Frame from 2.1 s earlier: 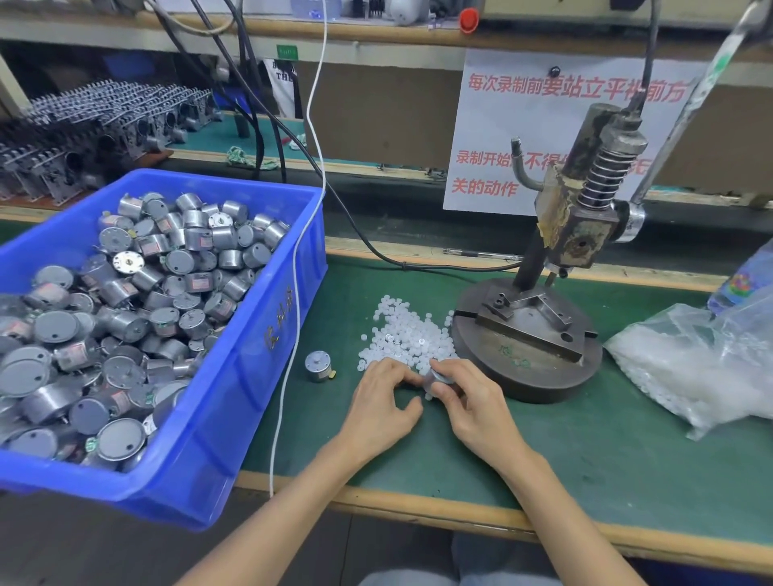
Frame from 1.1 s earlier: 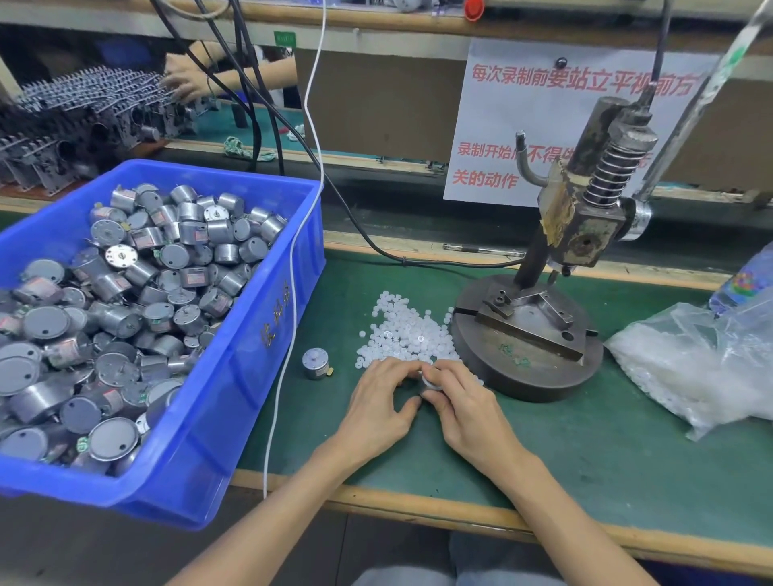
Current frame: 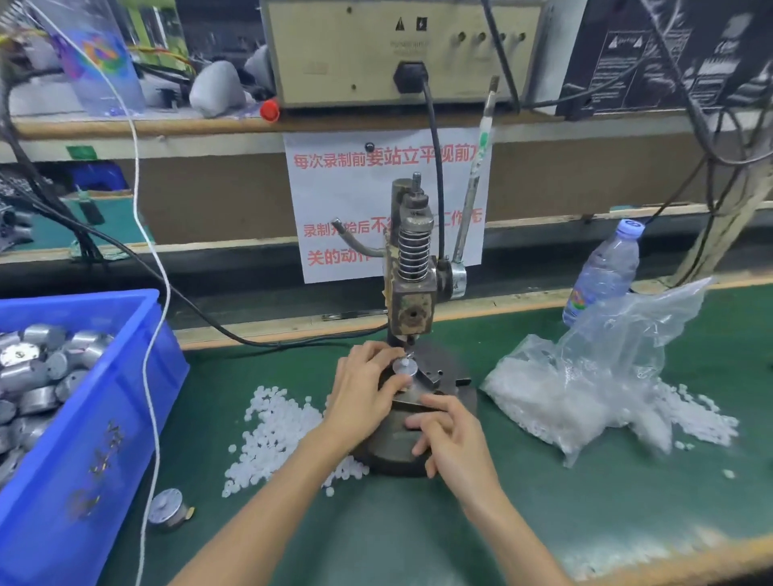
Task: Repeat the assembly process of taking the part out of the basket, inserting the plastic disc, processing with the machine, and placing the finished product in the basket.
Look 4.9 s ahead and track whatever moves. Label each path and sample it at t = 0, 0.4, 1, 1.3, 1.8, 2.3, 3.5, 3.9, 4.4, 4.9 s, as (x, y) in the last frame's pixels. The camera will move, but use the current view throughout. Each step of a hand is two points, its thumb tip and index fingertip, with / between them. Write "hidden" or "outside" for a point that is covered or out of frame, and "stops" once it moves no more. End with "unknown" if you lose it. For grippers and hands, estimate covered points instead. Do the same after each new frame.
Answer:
small silver cylindrical motor: (405, 369) (405, 369) (405, 371) (405, 370) (402, 369) (550, 496) hidden hidden hidden hidden
metal press lever with taped handle: (476, 175) (476, 175) (532, 260) (529, 250) (469, 181) stops
left hand: (409, 370)/(402, 348) (411, 372)/(401, 355) (409, 368)/(399, 354) (409, 367)/(400, 353) (406, 367)/(398, 353) (553, 516)/(554, 481) (640, 573)/(616, 571) (271, 386)/(273, 393) outside outside
right hand: (426, 421)/(416, 402) (477, 193)/(488, 170) (513, 237)/(504, 256) (509, 230)/(501, 249) (485, 308)/(481, 292) (559, 479)/(533, 468) (699, 558)/(672, 560) (309, 352)/(278, 388) outside outside

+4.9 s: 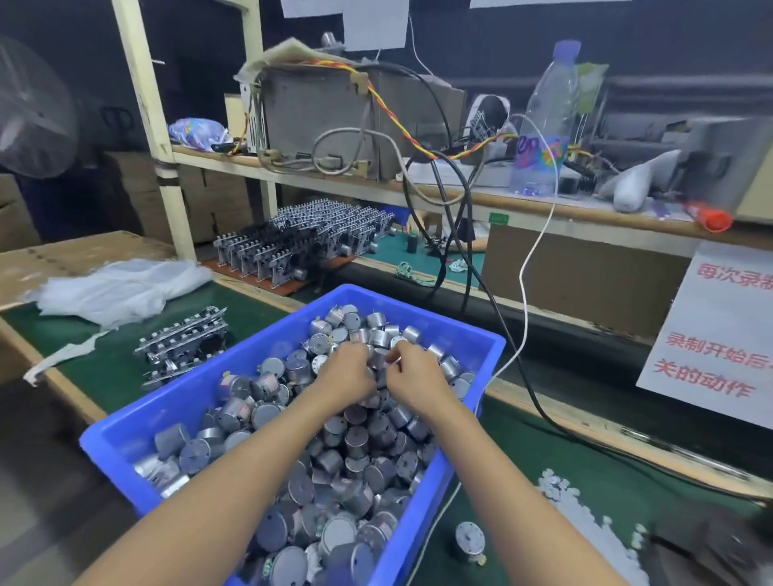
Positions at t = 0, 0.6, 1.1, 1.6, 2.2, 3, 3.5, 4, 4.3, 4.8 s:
small silver cylindrical motor: hidden (558, 399) outside outside outside outside outside outside outside outside
left hand: (372, 379)/(364, 371) (519, 412)/(529, 356) outside/(575, 574) outside outside outside outside outside outside outside
right hand: (398, 361)/(389, 359) (524, 396)/(550, 384) outside outside outside outside outside outside outside outside

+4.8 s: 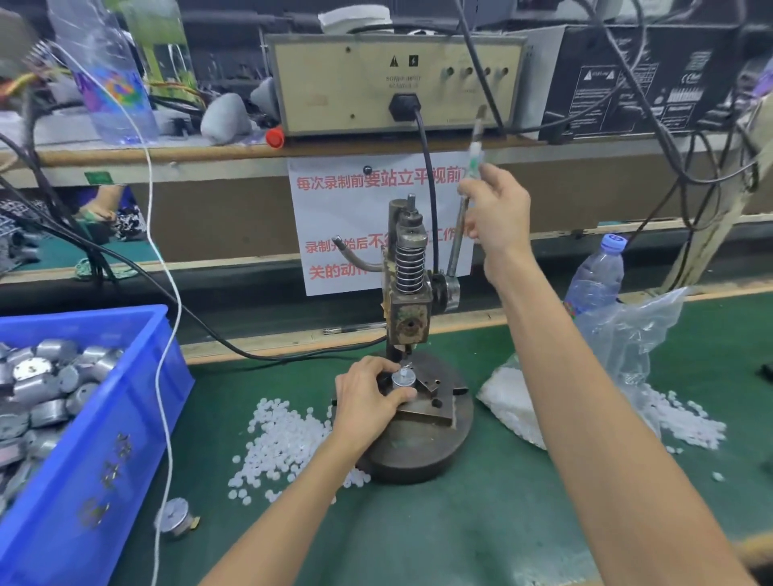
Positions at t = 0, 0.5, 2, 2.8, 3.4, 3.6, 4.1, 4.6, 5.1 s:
small silver cylindrical motor: (403, 379) (404, 381) outside hidden hidden hidden hidden hidden hidden
metal press lever with taped handle: (467, 193) (518, 275) hidden (461, 196) stops
left hand: (415, 384)/(400, 366) (416, 381)/(398, 363) outside outside (334, 422)/(338, 418) (136, 410)/(141, 391) outside outside (31, 439)/(38, 386)
right hand: (463, 184)/(467, 169) (493, 255)/(489, 275) outside outside (361, 375)/(357, 414) (193, 361)/(199, 399) outside outside (36, 438)/(40, 399)

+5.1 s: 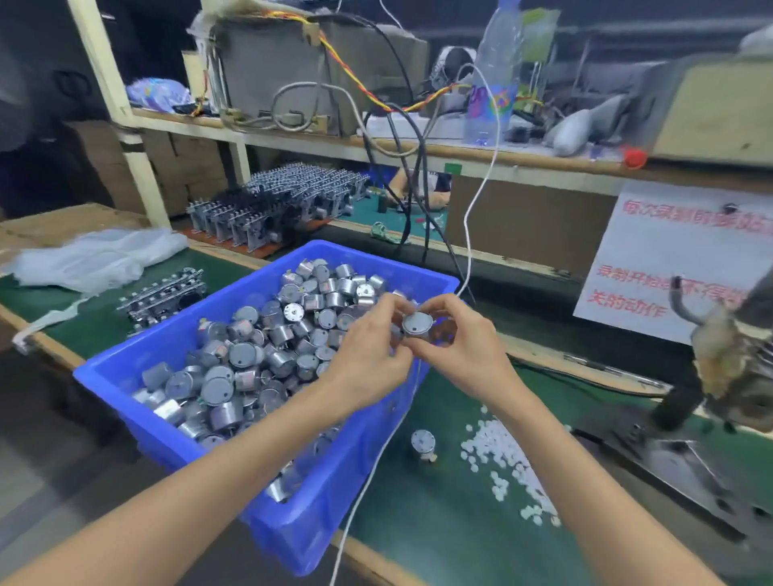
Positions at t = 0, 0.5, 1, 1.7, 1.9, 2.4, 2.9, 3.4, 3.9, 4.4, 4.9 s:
small silver cylindrical motor: (418, 326) (592, 488) (572, 518) (567, 540) (563, 538) (556, 537) (562, 523) (688, 470) (689, 458) stops
small white plastic disc: hidden hidden hidden (547, 552) (547, 552) (546, 534) (545, 516) (690, 460) (689, 451) stops
left hand: (402, 342)/(416, 310) (530, 487)/(547, 473) (544, 510)/(536, 510) (546, 555)/(548, 539) (543, 554)/(544, 511) (547, 527)/(555, 532) (548, 536)/(585, 504) (700, 484)/(679, 451) (702, 469)/(679, 438) (699, 467)/(678, 440) (699, 466)/(685, 431)
right hand: (404, 343)/(416, 319) (569, 491)/(576, 467) (571, 515)/(565, 492) (562, 537)/(568, 535) (558, 538)/(559, 530) (553, 546)/(551, 529) (574, 515)/(568, 521) (723, 497)/(712, 499) outside outside outside

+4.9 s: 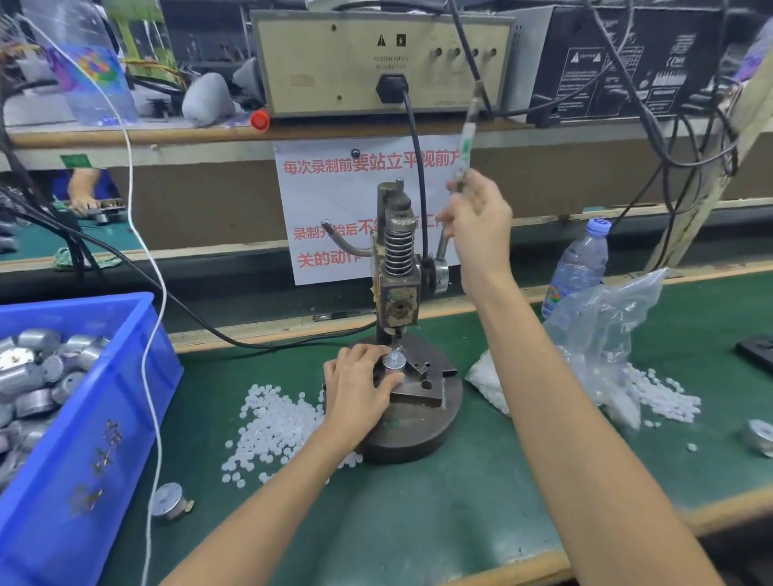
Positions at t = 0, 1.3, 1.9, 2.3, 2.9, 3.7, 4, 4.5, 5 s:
small silver cylindrical motor: (394, 361) outside hidden hidden hidden hidden hidden hidden hidden
small silver cylindrical motor: hidden hidden hidden hidden hidden hidden hidden (88, 381) (321, 413)
metal press lever with taped handle: (460, 179) hidden (450, 191) stops
left hand: (401, 365)/(389, 342) outside outside (558, 433)/(561, 427) (62, 360)/(69, 354) outside outside (70, 369)/(72, 366) (304, 398)/(311, 401)
right hand: (452, 201)/(455, 175) outside outside (588, 417)/(592, 443) (122, 349)/(142, 370) outside outside (64, 407)/(43, 376) (309, 427)/(306, 406)

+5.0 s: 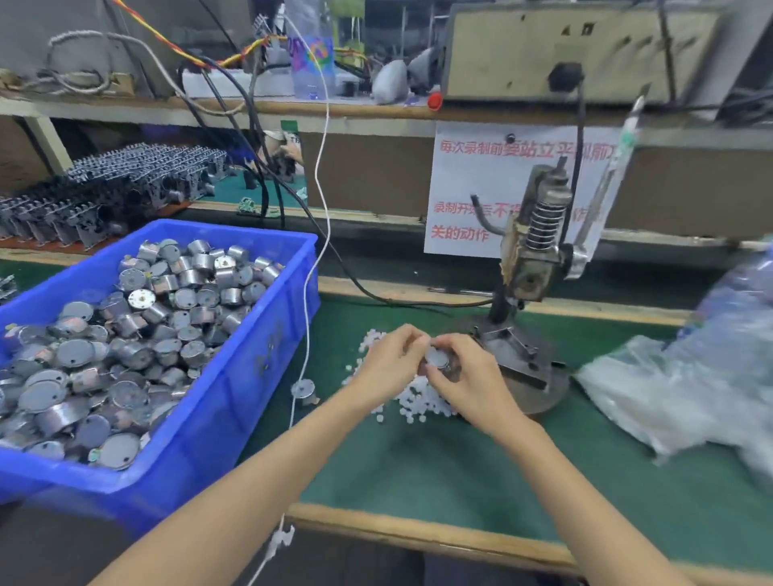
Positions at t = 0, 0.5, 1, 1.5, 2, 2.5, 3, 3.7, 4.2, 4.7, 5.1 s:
small silver cylindrical motor: (436, 359) (431, 409) (431, 414) (420, 418) (421, 418) (418, 419) (419, 420) (499, 345) (505, 339) stops
metal press lever with taped handle: (612, 169) (612, 169) (612, 169) (612, 169) (612, 169) (612, 169) (612, 169) (612, 169) (612, 169) (669, 222) (654, 197)
small white plastic disc: hidden hidden hidden (413, 432) (413, 432) hidden hidden (502, 340) (507, 335) stops
left hand: (425, 341)/(429, 347) (415, 406)/(413, 404) (409, 411)/(409, 416) (400, 419)/(413, 405) (402, 422)/(408, 412) (407, 424)/(412, 410) (413, 415)/(424, 408) (512, 351)/(502, 331) (519, 346)/(508, 322) stops
right hand: (424, 366)/(425, 349) (433, 411)/(432, 393) (434, 416)/(431, 397) (423, 421)/(419, 406) (424, 420)/(420, 407) (419, 425)/(414, 409) (416, 431)/(410, 416) (518, 357)/(514, 350) (618, 188)/(630, 172) (639, 210)/(627, 232) (638, 185)/(626, 196)

